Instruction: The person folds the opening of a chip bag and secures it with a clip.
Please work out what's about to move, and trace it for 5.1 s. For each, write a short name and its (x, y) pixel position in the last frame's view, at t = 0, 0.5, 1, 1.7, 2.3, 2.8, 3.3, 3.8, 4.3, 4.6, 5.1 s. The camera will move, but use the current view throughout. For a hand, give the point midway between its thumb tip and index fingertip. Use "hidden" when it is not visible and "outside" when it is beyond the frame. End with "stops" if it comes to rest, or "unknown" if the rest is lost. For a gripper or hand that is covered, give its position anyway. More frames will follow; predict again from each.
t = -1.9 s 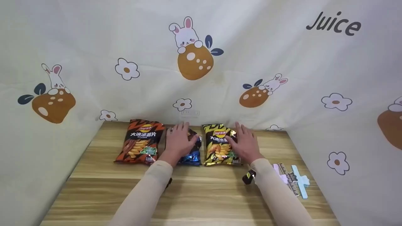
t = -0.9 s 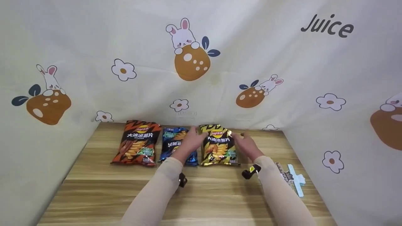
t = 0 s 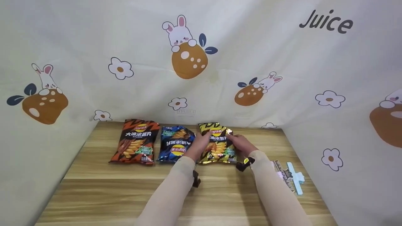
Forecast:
yellow and black chip bag: (217, 144) (218, 143) (218, 143) (219, 143) (215, 144) (210, 147) (205, 152) (204, 155) (204, 164) stops
left hand: (202, 134) (205, 134) (208, 137) (210, 136) (207, 138) (202, 141) (197, 147) (197, 152) (196, 160) stops
right hand: (225, 139) (223, 139) (221, 139) (223, 140) (219, 141) (214, 146) (208, 151) (207, 153) (207, 162) stops

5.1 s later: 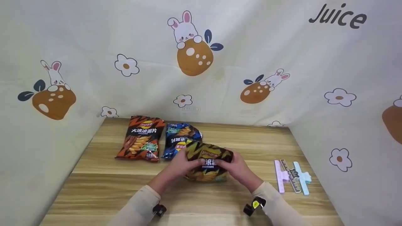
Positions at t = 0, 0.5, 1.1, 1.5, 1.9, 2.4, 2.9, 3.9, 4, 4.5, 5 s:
left hand: (201, 157) (199, 147) (206, 148) (209, 151) (207, 151) (206, 150) (205, 149) (208, 148) (209, 148) (206, 147) (209, 150)
right hand: (212, 159) (212, 159) (212, 159) (212, 160) (213, 161) (220, 157) (225, 157) (226, 159) stops

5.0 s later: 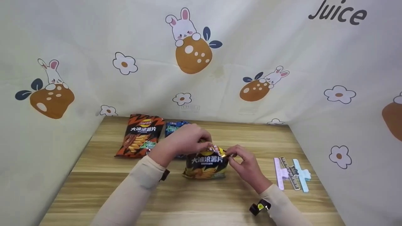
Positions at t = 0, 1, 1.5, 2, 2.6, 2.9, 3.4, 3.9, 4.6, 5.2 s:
purple bag clip: (281, 173) (281, 173) (281, 173) (281, 173) (281, 173) (281, 173) (281, 173) (279, 172) (274, 173) (258, 160)
right hand: (225, 159) (221, 156) (223, 157) (223, 157) (245, 154) (265, 159) (279, 174) (279, 175) (275, 171) (258, 160)

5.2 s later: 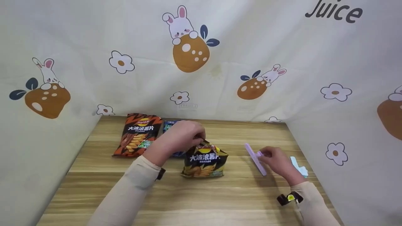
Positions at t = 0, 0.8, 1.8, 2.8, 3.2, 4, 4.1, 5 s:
purple bag clip: (256, 158) (244, 146) (228, 148) (222, 149) (222, 147) stops
right hand: (256, 158) (245, 146) (229, 150) (222, 150) (222, 149) (222, 149) (222, 149) (220, 146)

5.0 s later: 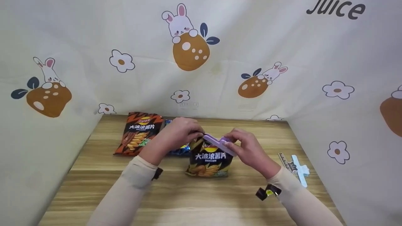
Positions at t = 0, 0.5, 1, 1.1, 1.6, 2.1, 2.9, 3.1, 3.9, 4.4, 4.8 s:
yellow and black chip bag: (210, 157) (210, 156) (211, 156) (211, 156) (210, 157) (210, 156) (217, 153) (220, 151) (233, 138) (242, 131) (248, 128)
purple bag clip: (220, 144) (220, 143) (220, 144) (220, 144) (219, 144) (219, 143) (224, 134) (228, 132) (240, 119) (248, 112) (253, 109)
left hand: (200, 137) (201, 136) (201, 136) (200, 138) (197, 164) (199, 169) (204, 172) (208, 168) (222, 153) (229, 145) (235, 142)
right hand: (220, 145) (219, 143) (220, 145) (220, 145) (218, 144) (218, 144) (226, 135) (230, 132) (242, 118) (250, 112) (255, 109)

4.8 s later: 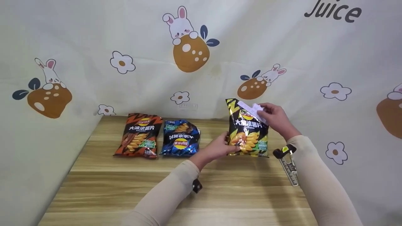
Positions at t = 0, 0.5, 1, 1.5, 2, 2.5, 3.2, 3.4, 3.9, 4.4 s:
yellow and black chip bag: (247, 129) (254, 127) (257, 127) (257, 134) (254, 137) (253, 138) stops
purple bag clip: (252, 110) (258, 109) (259, 110) (256, 118) (254, 123) (253, 124) (252, 127) stops
left hand: (235, 143) (243, 142) (245, 142) (244, 150) (241, 151) (241, 153) (241, 153) (242, 152) (236, 148) (224, 144)
right hand: (255, 111) (261, 109) (262, 111) (260, 119) (259, 124) (258, 126) (258, 129) (259, 129) (253, 124) (242, 127)

